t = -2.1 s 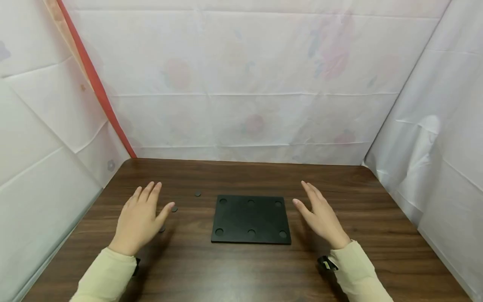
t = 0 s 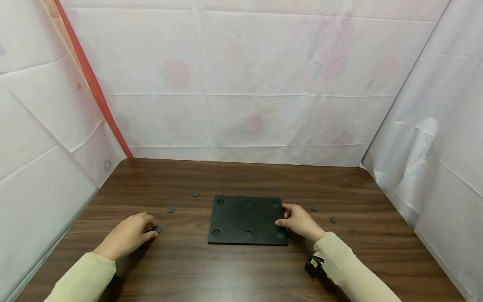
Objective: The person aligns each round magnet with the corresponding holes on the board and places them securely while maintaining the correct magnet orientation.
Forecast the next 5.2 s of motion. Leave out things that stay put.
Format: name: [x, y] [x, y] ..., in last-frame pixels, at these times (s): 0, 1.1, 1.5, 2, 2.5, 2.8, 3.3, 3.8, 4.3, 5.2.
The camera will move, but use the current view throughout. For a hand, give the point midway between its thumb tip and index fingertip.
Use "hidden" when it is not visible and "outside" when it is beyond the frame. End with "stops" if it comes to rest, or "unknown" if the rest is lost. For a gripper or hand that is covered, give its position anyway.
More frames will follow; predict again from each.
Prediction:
small round dark gray magnet: [158, 229] [162, 225] [179, 214] [201, 204] [214, 202] [218, 201] stops
left hand: [149, 234] [153, 228] [170, 217] [193, 208] [206, 205] [210, 203] [213, 202] stops

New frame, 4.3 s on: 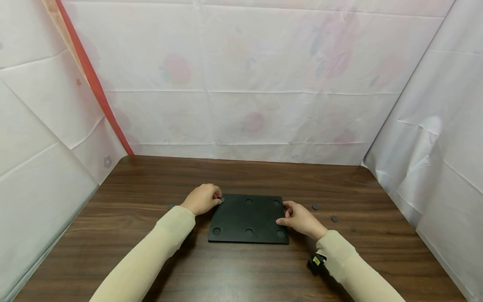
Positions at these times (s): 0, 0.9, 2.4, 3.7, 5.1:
left hand: [214, 201] [215, 201] [200, 193] [162, 204] [163, 210]

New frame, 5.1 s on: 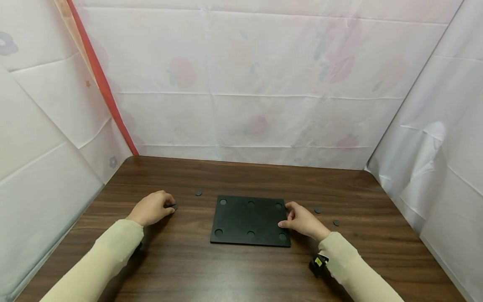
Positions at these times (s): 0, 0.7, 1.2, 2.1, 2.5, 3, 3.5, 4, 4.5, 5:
small round dark gray magnet: [174, 206] [175, 207] [176, 208] [194, 200] [212, 197] [233, 195] [246, 193] [255, 194] [256, 198] [253, 202]
left hand: [167, 210] [166, 211] [168, 210] [187, 202] [205, 199] [226, 197] [240, 194] [249, 196] [249, 200] [247, 203]

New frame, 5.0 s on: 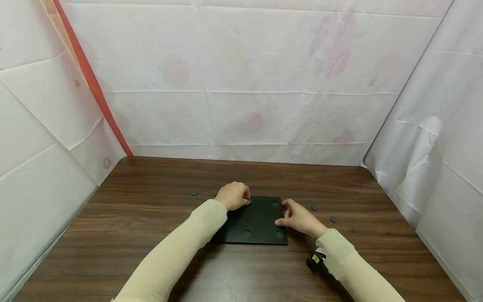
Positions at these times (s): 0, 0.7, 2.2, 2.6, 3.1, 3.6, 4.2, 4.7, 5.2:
left hand: [244, 202] [244, 203] [232, 191] [211, 183] [183, 185] [186, 190] [186, 194] stops

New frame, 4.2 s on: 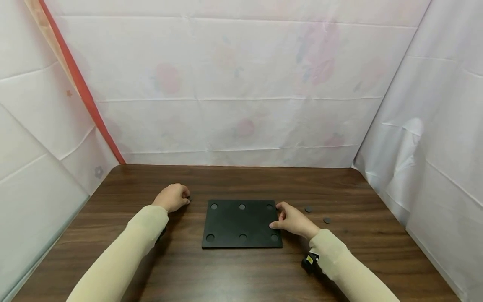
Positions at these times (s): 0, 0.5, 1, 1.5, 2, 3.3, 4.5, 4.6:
small round dark gray magnet: [189, 199] [189, 199] [189, 199] [189, 199] [192, 195] [255, 201] [269, 205] [270, 205]
left hand: [182, 200] [181, 201] [181, 201] [181, 200] [184, 197] [248, 203] [263, 205] [263, 206]

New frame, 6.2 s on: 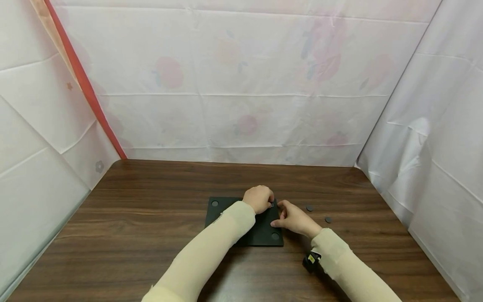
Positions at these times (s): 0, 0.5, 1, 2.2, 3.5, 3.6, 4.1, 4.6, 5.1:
left hand: [266, 205] [266, 205] [263, 192] [199, 200] [201, 214] stops
right hand: [268, 215] [268, 215] [268, 215] [267, 215] [268, 214] [268, 214] [271, 208] [294, 198] [305, 204]

